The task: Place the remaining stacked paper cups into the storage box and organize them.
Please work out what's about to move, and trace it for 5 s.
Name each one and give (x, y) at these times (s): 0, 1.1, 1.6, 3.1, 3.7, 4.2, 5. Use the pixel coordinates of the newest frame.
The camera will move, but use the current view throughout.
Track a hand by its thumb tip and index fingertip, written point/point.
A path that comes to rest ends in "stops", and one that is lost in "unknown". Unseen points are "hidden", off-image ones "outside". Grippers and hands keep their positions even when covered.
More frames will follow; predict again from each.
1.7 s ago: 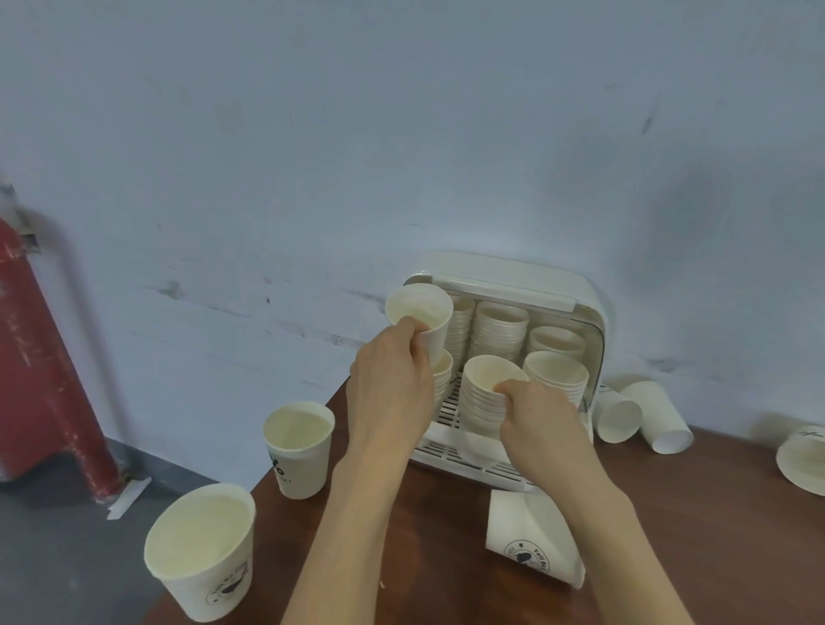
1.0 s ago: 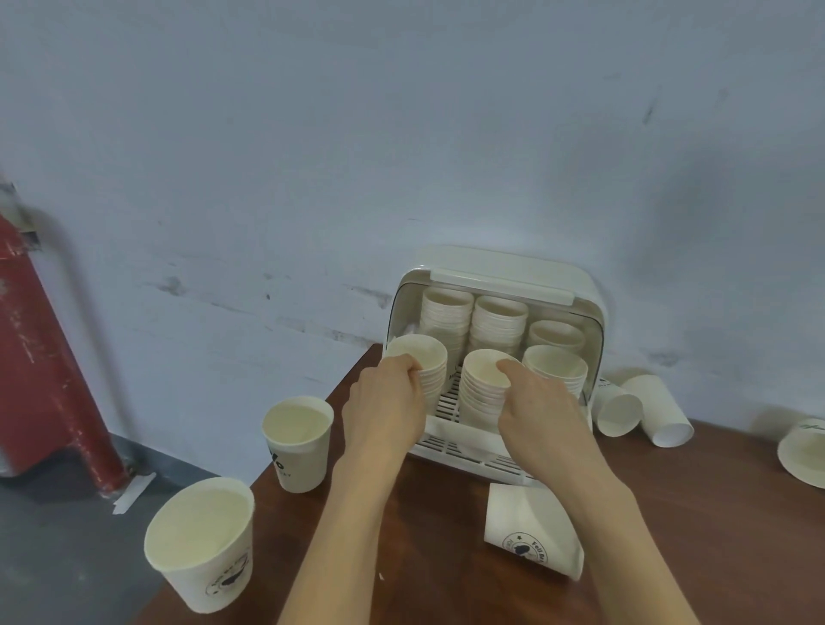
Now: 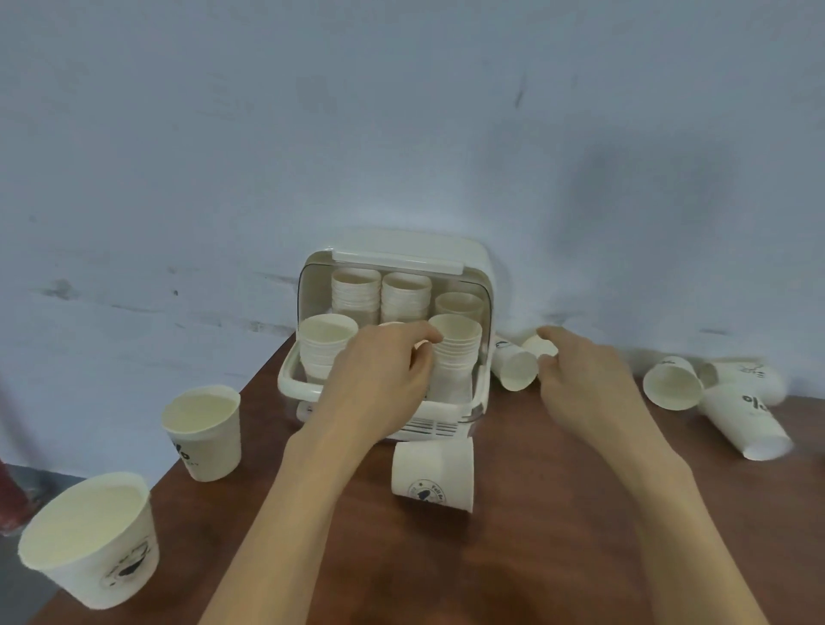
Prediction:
paper cup with round logo: (434, 473) (454, 485) (529, 426) (735, 418) (710, 418) (605, 423) (346, 414)
paper cup with percent sign: (745, 420) (745, 420) (745, 420) (749, 433) (779, 428) (668, 435) (398, 289)
left hand: (427, 337)/(446, 329) (474, 421)/(462, 444) (503, 414)/(510, 418) (700, 395)/(699, 402) (674, 400)/(677, 400) (566, 389)/(562, 401) (331, 375)/(329, 397)
right hand: (549, 358)/(537, 343) (542, 362)/(526, 345) (584, 370)/(568, 352) (756, 398)/(751, 396) (795, 403)/(792, 415) (690, 415)/(687, 422) (419, 266)/(424, 281)

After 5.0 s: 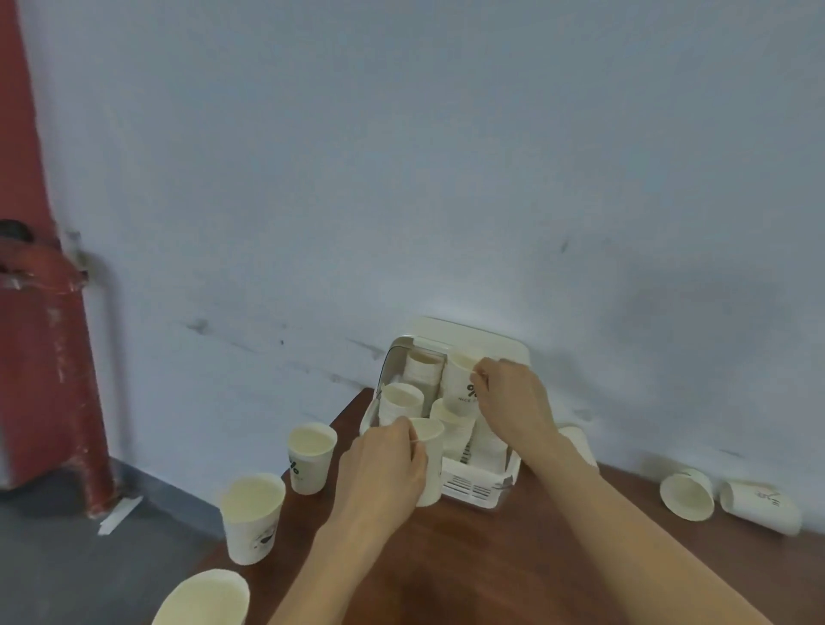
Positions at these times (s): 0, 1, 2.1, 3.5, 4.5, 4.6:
paper cup with round logo: (429, 460) (412, 375) (406, 398) stops
paper cup with percent sign: (462, 380) (445, 417) (451, 413) stops
left hand: (420, 434)/(415, 448) (401, 364)/(398, 376) (397, 407)/(405, 404) outside outside outside
right hand: (479, 369)/(480, 378) (468, 429)/(461, 416) (505, 459)/(494, 451) outside outside outside

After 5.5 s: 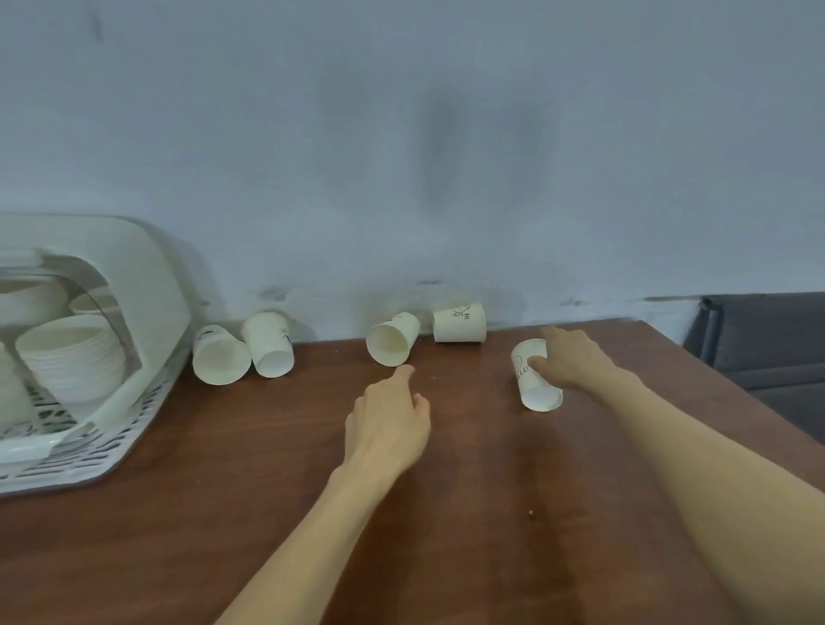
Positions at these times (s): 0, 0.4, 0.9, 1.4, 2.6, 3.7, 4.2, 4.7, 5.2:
paper cup with small print: (535, 376) (529, 376) (520, 377) (505, 382) (79, 508) outside outside stops
white paper cup: (393, 339) (393, 339) (396, 336) (386, 342) outside outside outside outside outside
left hand: (414, 387)/(412, 355) (410, 388)/(406, 362) (415, 356)/(409, 359) (383, 343)/(390, 342) outside outside outside outside outside
right hand: (533, 358)/(546, 347) (522, 362)/(531, 352) (533, 355)/(535, 359) (516, 365)/(514, 368) (22, 492)/(36, 474) outside outside outside outside

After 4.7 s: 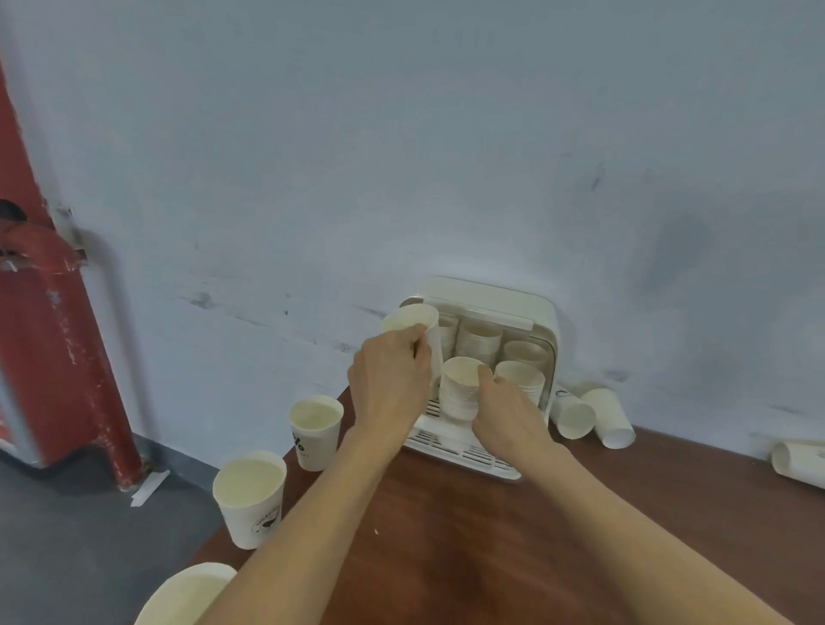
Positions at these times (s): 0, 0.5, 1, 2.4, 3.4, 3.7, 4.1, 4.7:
white paper cup: (419, 335) (413, 346) (414, 360) stops
left hand: (418, 334)/(430, 336) (406, 349)/(418, 339) (418, 376)/(420, 361) outside/(705, 586) (768, 549)/(763, 524) (792, 530)/(785, 505) (782, 481)/(773, 453) (792, 490)/(782, 460)
right hand: (494, 408)/(481, 374) (497, 417)/(482, 385) (508, 431)/(489, 391) outside/(749, 555) outside outside outside outside

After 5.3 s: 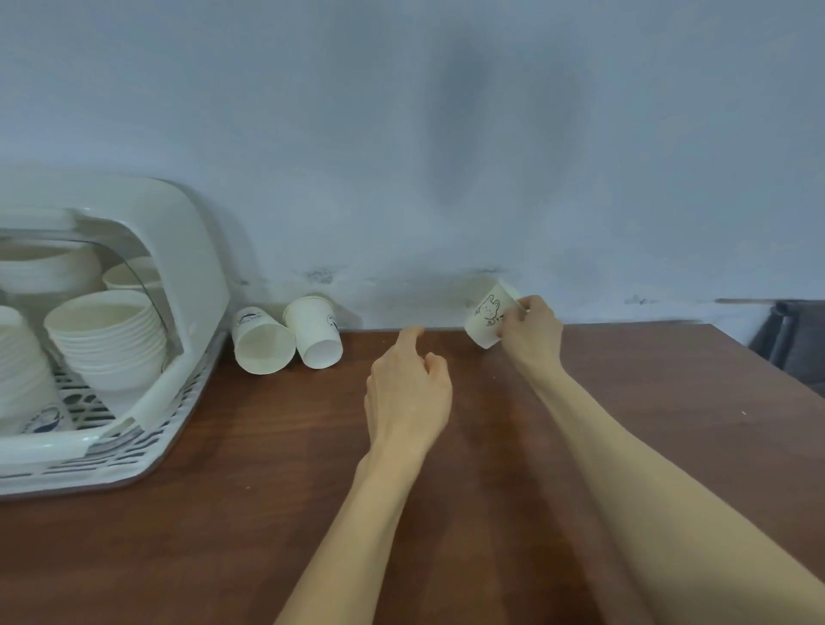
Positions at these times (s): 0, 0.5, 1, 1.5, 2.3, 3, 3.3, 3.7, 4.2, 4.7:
paper cup with rabbit drawing: (491, 316) (401, 331) (387, 329) (397, 327) (297, 309) outside outside outside outside outside
paper cup with blue logo: (314, 331) (314, 331) (326, 341) (325, 359) (185, 342) outside outside outside outside outside
left hand: (427, 353)/(424, 324) (309, 342)/(309, 318) (304, 321)/(317, 331) (314, 332)/(317, 333) (151, 317)/(149, 347) outside outside outside outside outside
right hand: (518, 313)/(513, 312) (418, 327)/(415, 326) (403, 320)/(397, 319) (413, 320)/(409, 319) (321, 300)/(308, 312) outside outside outside outside outside

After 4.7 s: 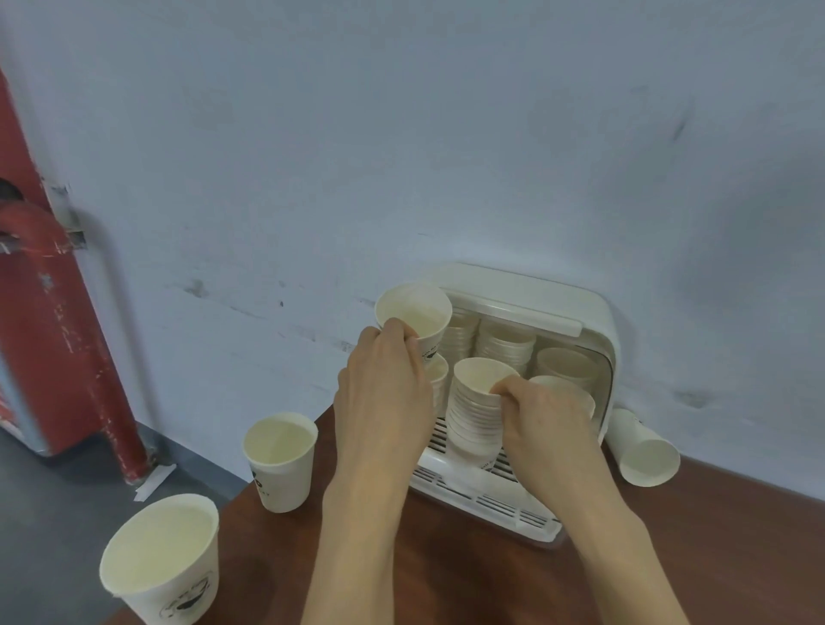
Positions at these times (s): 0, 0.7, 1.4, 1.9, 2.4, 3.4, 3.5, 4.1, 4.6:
paper cup with blue logo: (416, 321) (418, 359) (407, 373) stops
paper cup with dark round logo: (164, 562) (164, 562) (164, 562) (164, 562) (164, 562) (164, 562) (164, 562) (180, 556) (189, 600)
left hand: (405, 333)/(412, 342) (409, 366)/(416, 370) (452, 362)/(451, 330) (432, 520)/(439, 441) outside outside outside outside outside
right hand: (512, 391)/(489, 395) (504, 404)/(484, 384) (530, 412)/(502, 378) (589, 573)/(550, 500) outside outside/(154, 598) outside/(145, 580) outside/(182, 595) outside

